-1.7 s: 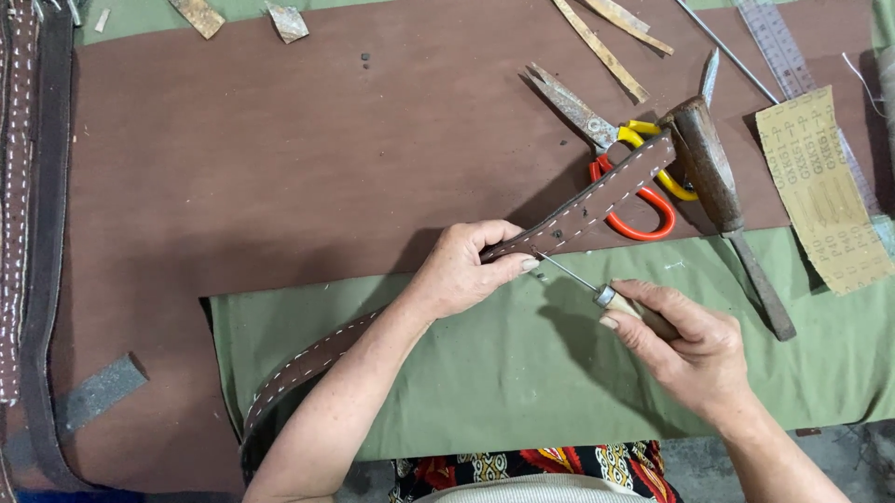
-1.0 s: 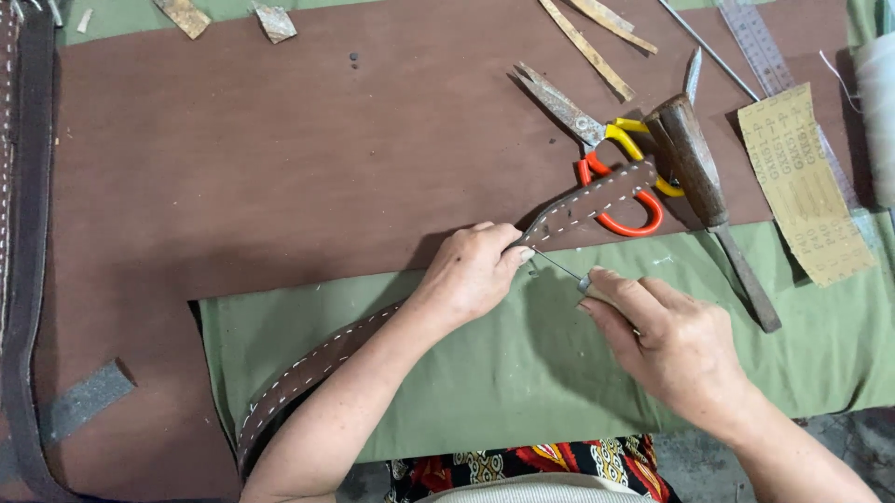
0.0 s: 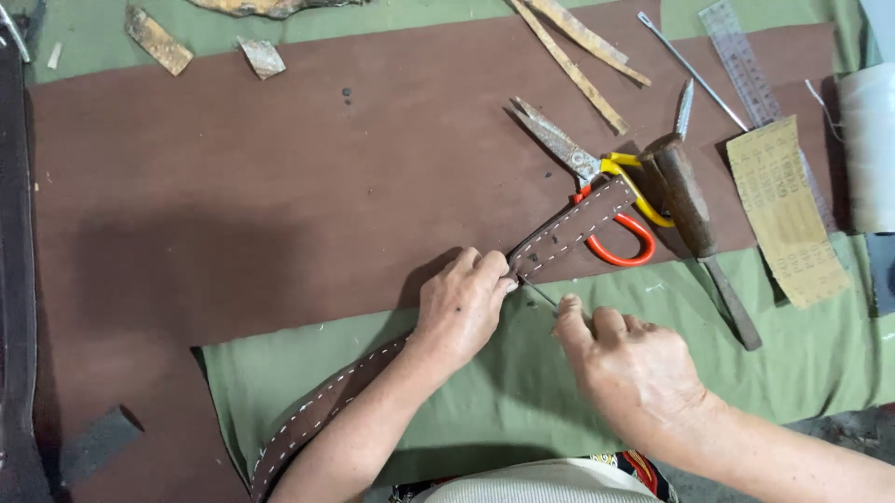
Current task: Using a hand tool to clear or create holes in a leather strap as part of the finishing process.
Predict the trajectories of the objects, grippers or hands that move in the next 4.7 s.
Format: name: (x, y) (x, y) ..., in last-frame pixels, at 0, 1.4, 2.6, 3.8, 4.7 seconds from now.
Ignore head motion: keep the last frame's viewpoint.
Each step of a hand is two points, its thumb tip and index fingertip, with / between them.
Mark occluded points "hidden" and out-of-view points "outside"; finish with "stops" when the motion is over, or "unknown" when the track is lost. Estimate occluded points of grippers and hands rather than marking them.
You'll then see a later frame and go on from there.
brown leather strap with white stitching: (517, 263) (513, 260) (519, 293) (532, 330) (545, 325)
awl with light wooden handle: (559, 312) (567, 321) (586, 322) (586, 345) (584, 346)
left hand: (512, 282)/(495, 278) (504, 271)/(509, 260) (516, 270)/(518, 284) (523, 309)/(525, 323) (533, 310)/(538, 328)
right hand: (591, 333)/(569, 304) (581, 321)/(582, 334) (600, 347)/(588, 311) (600, 367)/(585, 330) (608, 362)/(576, 336)

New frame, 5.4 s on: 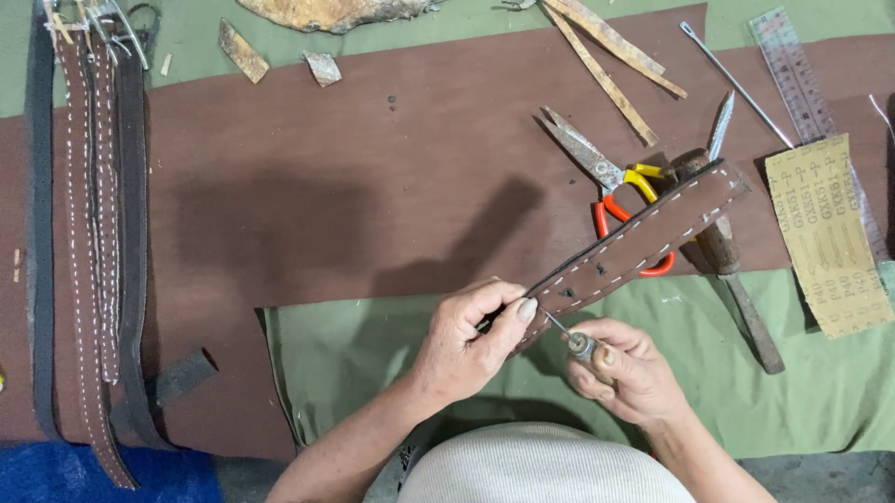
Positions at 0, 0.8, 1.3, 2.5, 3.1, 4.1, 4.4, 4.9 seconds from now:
brown leather strap with white stitching: (536, 319) (525, 327) (527, 336) (522, 349) (517, 347) (503, 350) (493, 350) (496, 347)
left hand: (527, 303)/(524, 327) (522, 300)/(554, 284) (519, 314)/(553, 291) (541, 324)/(557, 301) (536, 319)/(550, 299) (540, 326)/(548, 286) (539, 321)/(545, 284) (540, 312)/(544, 285)
right hand: (602, 358)/(573, 337) (602, 348)/(574, 333) (584, 365)/(602, 331) (577, 371)/(599, 339) (575, 371)/(595, 334) (601, 343)/(563, 369) (601, 357)/(569, 356) (587, 355)/(603, 318)

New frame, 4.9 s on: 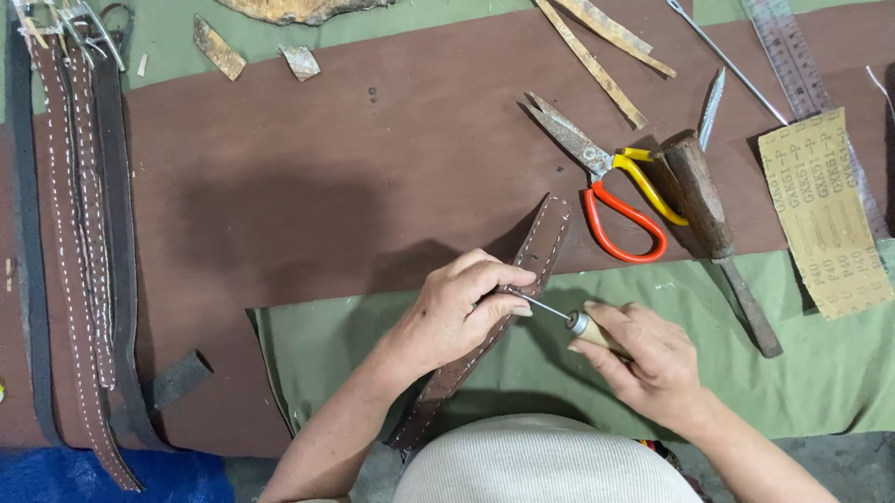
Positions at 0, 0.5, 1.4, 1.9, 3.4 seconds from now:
brown leather strap with white stitching: (482, 342) (484, 344) (473, 345) (481, 274) (456, 313)
awl with light wooden handle: (579, 323) (575, 320) (578, 319) (575, 309) (546, 289)
left hand: (526, 305)/(529, 277) (526, 295)/(531, 257) (521, 296)/(519, 251) (506, 274)/(505, 237) (487, 256)/(484, 221)
right hand: (577, 346)/(592, 309) (586, 345)/(579, 316) (595, 330)/(578, 329) (580, 328)/(580, 312) (550, 310)/(553, 288)

